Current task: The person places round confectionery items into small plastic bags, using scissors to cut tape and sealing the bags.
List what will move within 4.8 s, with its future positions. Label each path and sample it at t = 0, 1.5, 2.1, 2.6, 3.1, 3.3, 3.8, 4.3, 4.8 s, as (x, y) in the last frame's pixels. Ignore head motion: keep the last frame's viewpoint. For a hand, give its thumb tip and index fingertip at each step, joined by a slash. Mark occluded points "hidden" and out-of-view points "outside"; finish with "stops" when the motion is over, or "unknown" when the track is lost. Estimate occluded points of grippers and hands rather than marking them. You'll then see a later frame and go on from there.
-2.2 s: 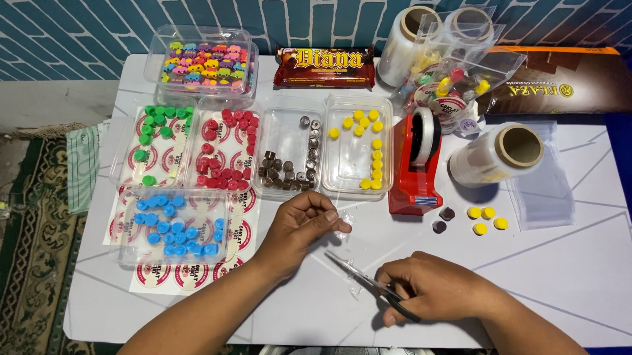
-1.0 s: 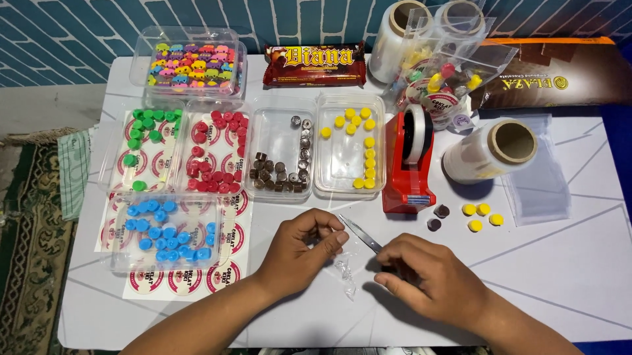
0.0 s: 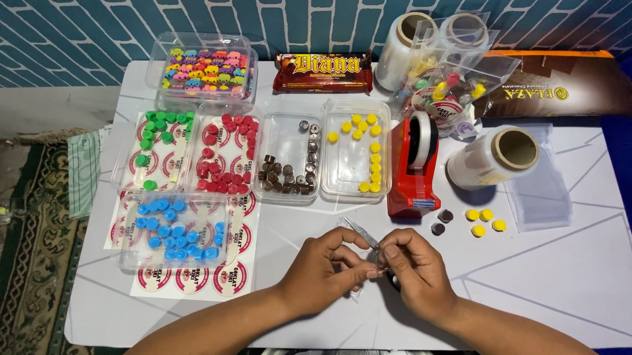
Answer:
round brown chocolate: hidden hidden hidden (368, 227) (374, 254) (376, 255) (376, 253) (377, 255) (373, 259)
small clear plastic wrapper: (379, 262) (385, 257) (386, 257) (393, 257) (377, 254) (377, 254) (377, 251) (377, 254) (373, 258)
left hand: (375, 273)/(367, 252) (307, 176)/(296, 173) (303, 177)/(304, 177) (366, 231)/(372, 218) (373, 266)/(375, 247) (374, 268)/(376, 247) (369, 262)/(375, 243) (373, 265)/(376, 246) (367, 253)/(371, 247)
right hand: (389, 248)/(382, 254) (395, 244)/(389, 249) (397, 243)/(392, 249) (406, 243)/(401, 248) (388, 254)/(387, 247) (383, 260)/(385, 248) (381, 258)/(383, 246) (379, 261)/(382, 240) (381, 259)/(375, 244)

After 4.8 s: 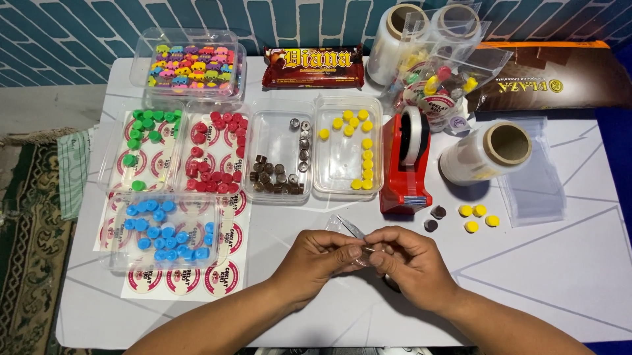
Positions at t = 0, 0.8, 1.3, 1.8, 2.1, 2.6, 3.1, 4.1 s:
round brown chocolate: (364, 256) (367, 261) (369, 269) (373, 280) (377, 299) (380, 301) (386, 322) (365, 256)
small clear plastic wrapper: (364, 255) (367, 259) (369, 267) (373, 279) (377, 297) (380, 299) (386, 320) (365, 256)
left hand: (358, 251)/(362, 245) (358, 253)/(362, 252) (361, 264)/(365, 262) (367, 277)/(371, 268) (372, 303)/(387, 281) (372, 301)/(372, 288) (382, 321)/(394, 308) (358, 256)/(360, 255)
right hand: (372, 257)/(366, 241) (378, 253)/(370, 259) (375, 255)/(369, 259) (376, 267)/(377, 262) (377, 294)/(382, 265) (376, 293)/(372, 260) (378, 320)/(358, 277) (367, 262)/(359, 251)

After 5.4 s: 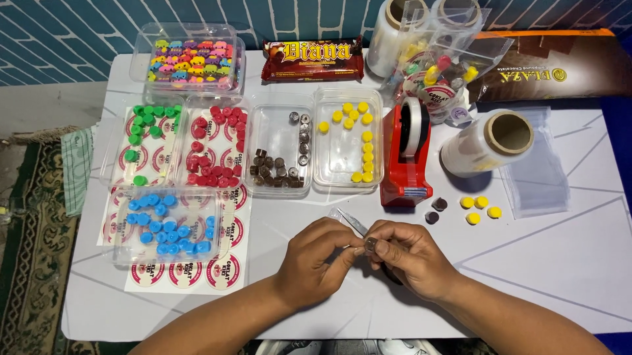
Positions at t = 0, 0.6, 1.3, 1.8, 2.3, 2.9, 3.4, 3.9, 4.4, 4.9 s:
left hand: (360, 248)/(360, 243) (359, 245)/(358, 246) (357, 252)/(356, 251) (367, 263)/(369, 259) (370, 266)/(364, 260) (368, 260)/(369, 251) (359, 247)/(356, 240) (362, 257)/(358, 251) (362, 255)/(366, 249) (364, 261)/(359, 237)
right hand: (376, 244)/(365, 248) (366, 256)/(363, 235) (375, 249)/(367, 259) (377, 242)/(391, 271) (374, 249)/(381, 280) (377, 248)/(382, 280) (364, 256)/(362, 240) (367, 260)/(364, 248) (364, 264)/(366, 255) (364, 265)/(360, 247)

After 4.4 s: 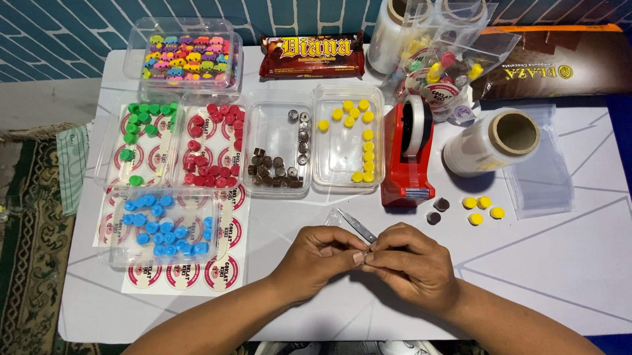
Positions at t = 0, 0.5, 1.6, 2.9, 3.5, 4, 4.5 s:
left hand: (363, 257)/(366, 250) (364, 263)/(359, 238) (364, 259)/(370, 255) (366, 266)/(367, 255) (360, 262)/(358, 254) (355, 266)/(357, 262) (352, 258)/(356, 252)
right hand: (364, 267)/(367, 258) (365, 268)/(361, 250) (363, 267)/(366, 243) (377, 271)/(374, 255) (367, 264)/(363, 256) (364, 266)/(369, 267) (366, 264)/(357, 252)

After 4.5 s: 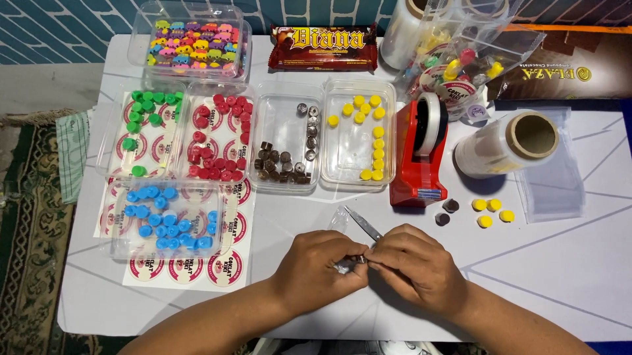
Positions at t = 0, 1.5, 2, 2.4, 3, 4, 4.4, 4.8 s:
round brown chocolate: (360, 259) (369, 263) (373, 254) (376, 254) (371, 253) hidden hidden hidden
small clear plastic wrapper: (360, 259) (369, 263) (373, 254) (376, 254) (371, 253) hidden hidden hidden
left hand: (361, 258)/(366, 253) (368, 267)/(371, 261) (374, 269)/(376, 256) (373, 257)/(376, 264) (372, 259)/(379, 255) (381, 285)/(372, 282) (380, 284)/(357, 286) (382, 286)/(374, 280)
right hand: (375, 265)/(367, 253) (384, 269)/(383, 276) (386, 266)/(383, 260) (385, 265)/(380, 262) (378, 260)/(378, 245) (375, 283)/(371, 272) (375, 286)/(363, 263) (376, 283)/(369, 266)

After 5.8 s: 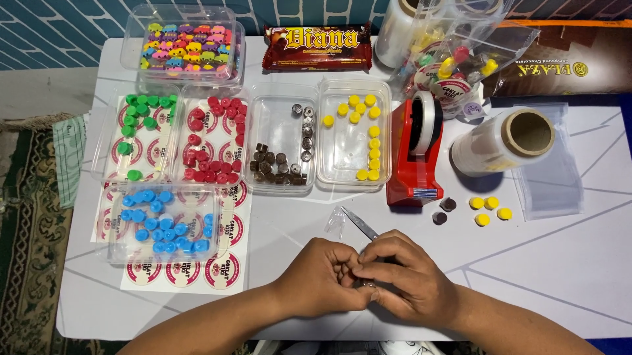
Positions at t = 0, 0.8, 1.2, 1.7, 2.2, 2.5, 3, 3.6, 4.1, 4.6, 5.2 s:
round brown chocolate: (367, 286) (361, 279) (358, 270) (364, 270) (366, 268) (366, 267) (369, 264) (372, 268) (365, 254) (361, 253) (361, 250)
small clear plastic wrapper: (367, 286) (361, 279) (358, 270) (364, 270) (366, 268) (366, 267) (369, 264) (372, 268) (365, 254) (361, 253) (361, 250)
left hand: (376, 295)/(346, 288) (362, 281)/(348, 274) (362, 265)/(344, 269) (364, 269)/(360, 265) (372, 271)/(364, 264) (373, 276)/(366, 267) (372, 279)/(362, 270) (374, 283)/(363, 276) (368, 263)/(369, 260) (365, 264)/(362, 261) (364, 260)/(362, 256)
right hand: (365, 290)/(356, 270) (367, 278)/(367, 272) (366, 275)/(355, 254) (369, 274)/(359, 255) (375, 269)/(364, 254) (377, 271)/(363, 256) (373, 275)/(373, 263) (375, 275)/(375, 268) (375, 271)/(378, 244) (444, 192)/(425, 179) (429, 185)/(421, 185)

